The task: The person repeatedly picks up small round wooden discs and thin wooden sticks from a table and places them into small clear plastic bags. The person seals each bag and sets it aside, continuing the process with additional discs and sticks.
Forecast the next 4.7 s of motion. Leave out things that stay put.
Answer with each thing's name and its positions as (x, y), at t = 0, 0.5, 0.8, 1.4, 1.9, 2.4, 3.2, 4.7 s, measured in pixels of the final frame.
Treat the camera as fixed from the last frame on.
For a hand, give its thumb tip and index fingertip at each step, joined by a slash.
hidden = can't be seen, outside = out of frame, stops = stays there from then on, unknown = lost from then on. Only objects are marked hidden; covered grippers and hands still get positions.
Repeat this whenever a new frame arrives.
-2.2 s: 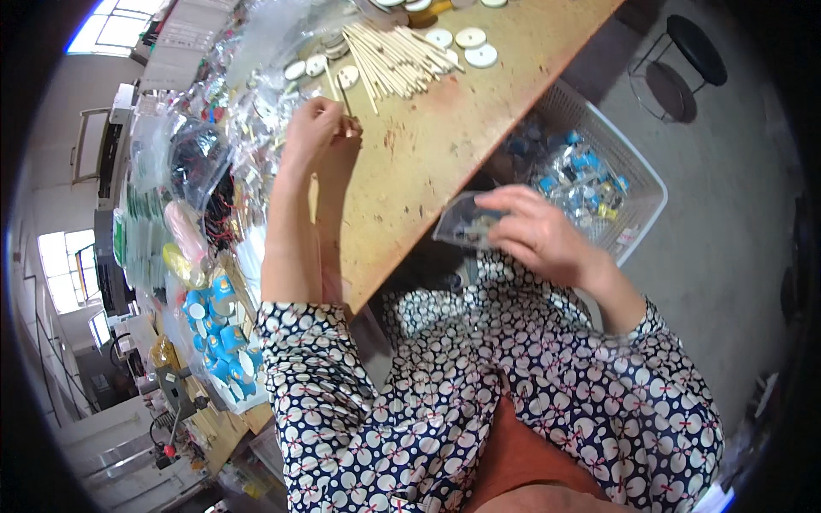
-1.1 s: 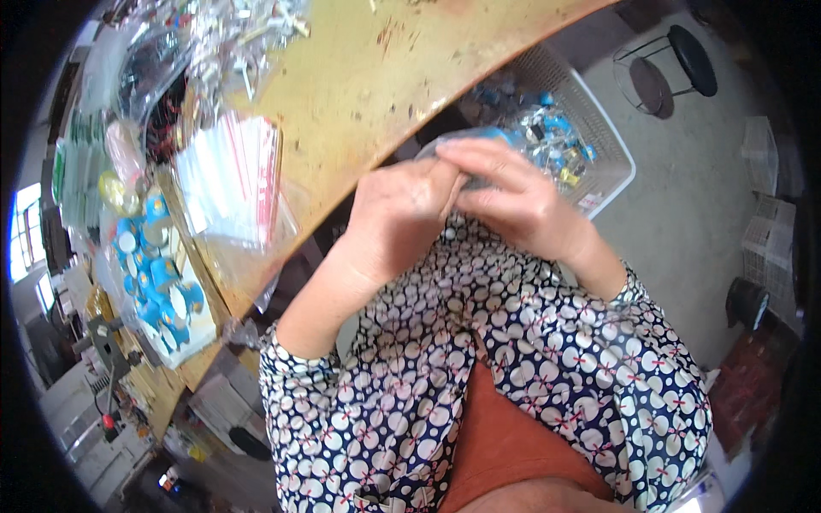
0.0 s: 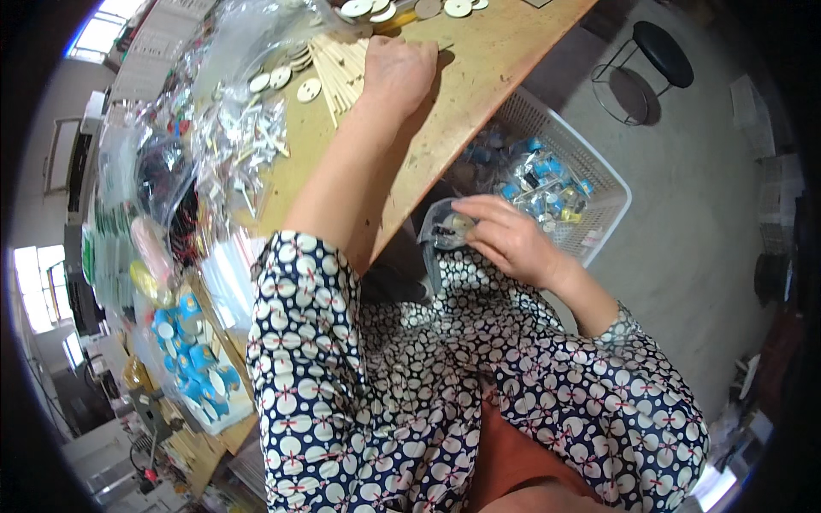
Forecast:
clear zip bag: (445, 228) (413, 245) (395, 280) (381, 300) (420, 284) hidden hidden hidden
round wooden discs: (443, 49) (411, 252) (386, 304) (372, 327) hidden hidden hidden hidden
clear zip bag: hidden hidden hidden hidden hidden hidden (267, 264) (299, 290)
left hand: (434, 60)/(421, 62) (406, 265)/(380, 211) (377, 287)/(369, 264) (340, 301)/(352, 289) (384, 307)/(378, 308) (260, 262)/(254, 273) (254, 255)/(248, 264) (320, 312)/(312, 311)
right hand: (472, 242)/(474, 233) (446, 265)/(439, 255) (417, 277)/(401, 275) (403, 259)/(398, 258) (444, 235)/(440, 234) (529, 163)/(520, 150) (324, 283)/(294, 278) (302, 302)/(323, 302)

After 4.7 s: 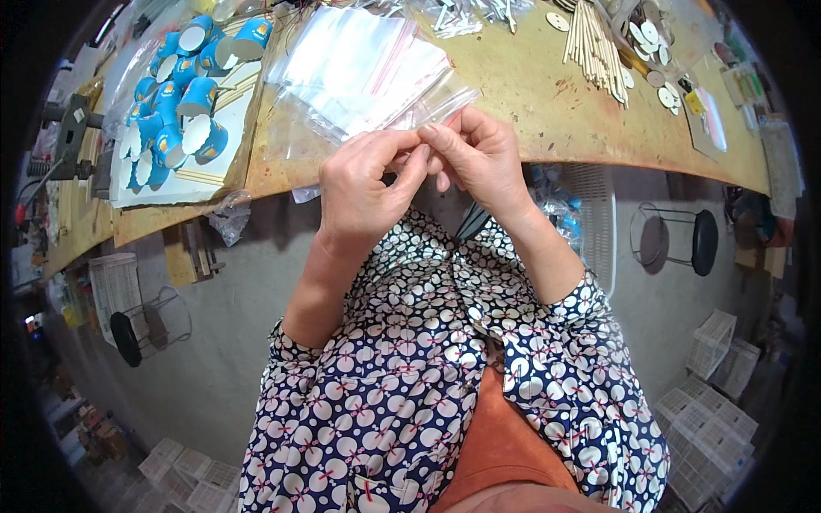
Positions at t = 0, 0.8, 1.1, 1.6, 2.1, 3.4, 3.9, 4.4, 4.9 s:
clear zip bag: (430, 113) (445, 121) (436, 128) (384, 217) (400, 215) (429, 245) (450, 224) (476, 206) (477, 208)
blue paper cup: (204, 137) (204, 137) (204, 137) (204, 137) (374, 171) (430, 239) (470, 213) (498, 196) (499, 198)
left hand: (425, 151)/(418, 143) (411, 142)/(412, 138) (434, 191)/(428, 187) (288, 182)/(281, 164) (336, 213)/(344, 201) (423, 227)/(440, 223) outside outside outside
right hand: (423, 126)/(432, 147) (431, 144)/(443, 172) (468, 129)/(462, 162) (430, 241)/(424, 232) (438, 231)/(432, 217) (457, 251)/(457, 243) (466, 254)/(465, 246) (488, 241)/(489, 231) (489, 246)/(492, 236)

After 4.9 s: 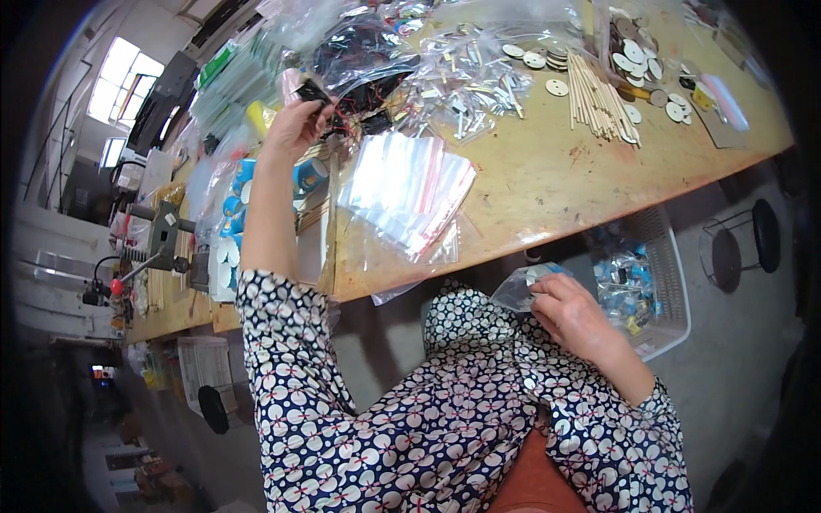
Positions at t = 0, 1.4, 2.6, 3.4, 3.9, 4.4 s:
clear zip bag: (526, 287) (528, 269) (542, 283) (587, 250) (589, 243) (579, 253)
black battery holder with wires: (313, 94) (540, 271) hidden (589, 254) hidden hidden
round wooden discs: (557, 87) (557, 87) (557, 87) (532, 91) (595, 233) (578, 259)
left hand: (314, 97)/(321, 95) (504, 165)/(496, 155) (537, 265)/(534, 260) (539, 105)/(529, 80) (581, 226)/(611, 208) (574, 116)/(545, 114)
right hand: (541, 318)/(541, 309) (556, 297)/(561, 289) (542, 287)/(547, 280) (602, 267)/(607, 261) (606, 259)/(611, 251) (598, 271)/(601, 267)

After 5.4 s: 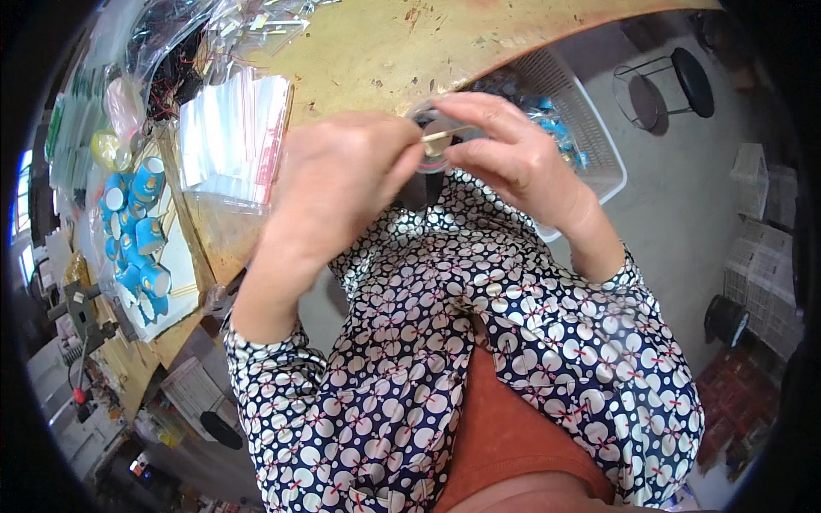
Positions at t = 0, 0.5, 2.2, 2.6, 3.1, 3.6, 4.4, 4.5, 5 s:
clear zip bag: (436, 144) (486, 131) (522, 127) (530, 94) (472, 108) (399, 170) (388, 179) (388, 178) (413, 162)
round wooden discs: (436, 145) (522, 139) (557, 121) (560, 93) (484, 119) (388, 183) (378, 199) (379, 195) hidden
round wooden discs: hidden hidden outside (560, 3) (478, 107) (422, 164) (404, 182) (406, 179) (429, 167)
left hand: (416, 147)/(407, 141) (461, 151)/(461, 140) outside (540, 4)/outside (452, 119)/(460, 98) (364, 150)/(381, 145) (331, 161)/(361, 162) (333, 157)/(362, 155) (396, 156)/(394, 151)
right hand: (464, 161)/(455, 150) (509, 158)/(514, 149) (546, 148)/(548, 139) (556, 132)/(558, 121) (495, 145)/(489, 128) (435, 137)/(428, 131) (424, 140)/(415, 134) (422, 142)/(416, 136) (414, 144)/(414, 130)

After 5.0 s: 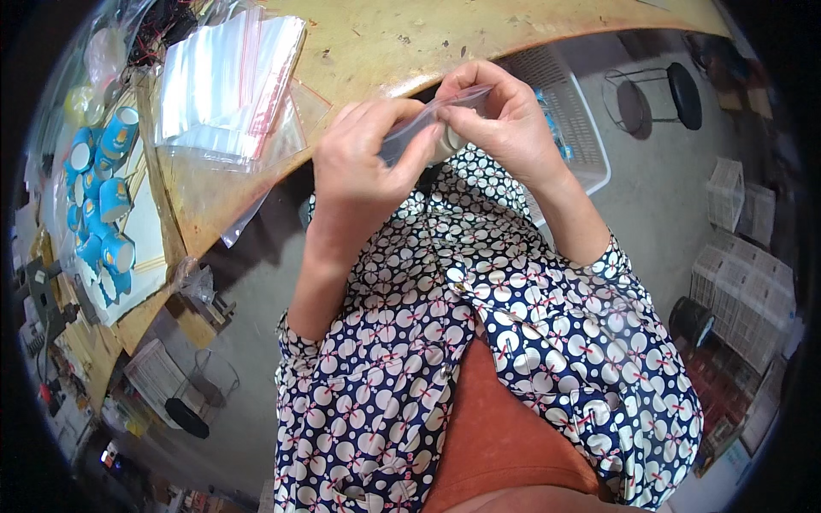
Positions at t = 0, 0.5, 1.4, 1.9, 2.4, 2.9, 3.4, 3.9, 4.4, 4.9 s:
clear zip bag: (434, 128) (438, 135) (428, 142) (436, 158) (462, 136) (467, 120) (474, 110) (533, 117) (506, 123) hidden
blue paper cup: hidden hidden hidden hidden hidden (463, 166) (454, 152) hidden hidden hidden
round wooden discs: hidden hidden (423, 164) (432, 183) (476, 158) (484, 104) (479, 109) hidden hidden hidden
round wooden discs: (452, 136) (450, 141) (447, 149) (454, 168) (499, 143) (505, 121) (497, 127) hidden hidden hidden
clear zip bag: hidden hidden hidden hidden hidden hidden hidden hidden (213, 101) (146, 102)
left hand: (416, 119)/(414, 114) (418, 125)/(411, 135) (380, 116)/(383, 135) (424, 135)/(415, 136) (397, 143)/(394, 143) (471, 138)/(474, 112) (471, 161)/(459, 120) (410, 186)/(413, 178) (214, 90)/(200, 100) (158, 112)/(167, 111)
right hand: (437, 109)/(438, 94) (431, 126)/(422, 100) (453, 103)/(443, 95) (446, 114)/(440, 115) (510, 69)/(496, 77) (548, 56)/(514, 52) (505, 80)/(464, 77) (567, 93)/(550, 83) (514, 106)/(512, 99) (481, 125)/(474, 115)

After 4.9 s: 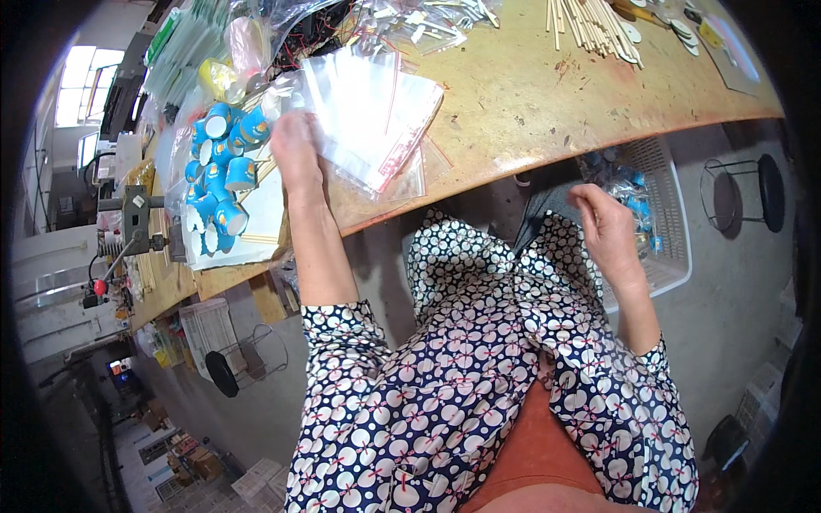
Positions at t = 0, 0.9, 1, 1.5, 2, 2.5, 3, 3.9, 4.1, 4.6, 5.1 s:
clear zip bag: (293, 100) (409, 159) (430, 156) (456, 163) (467, 150) (446, 203) (440, 277) (484, 227) (480, 239) (491, 227) (507, 218)
blue paper cup: (240, 174) (240, 174) (240, 174) (240, 174) (240, 174) (240, 174) (242, 170) (465, 255) (482, 245) (501, 232) (515, 224)
left hand: (304, 113)/(311, 115) (369, 147)/(362, 152) (393, 154)/(385, 158) (438, 172)/(431, 160) (450, 184)/(461, 177) (450, 247)/(436, 243) (251, 166)/(252, 180) (437, 277)/(448, 269) (453, 282)/(465, 267) (382, 99)/(392, 73) (270, 49)/(267, 43)
right hand: (577, 199)/(572, 189) (414, 152)/(414, 135) (433, 158)/(436, 158) (462, 169)/(460, 178) (476, 170)/(484, 196) (483, 228)/(474, 195) (480, 279)/(465, 276) (470, 282)/(464, 273) (482, 270)/(478, 263) (517, 244)/(516, 237) (529, 239)/(531, 229)

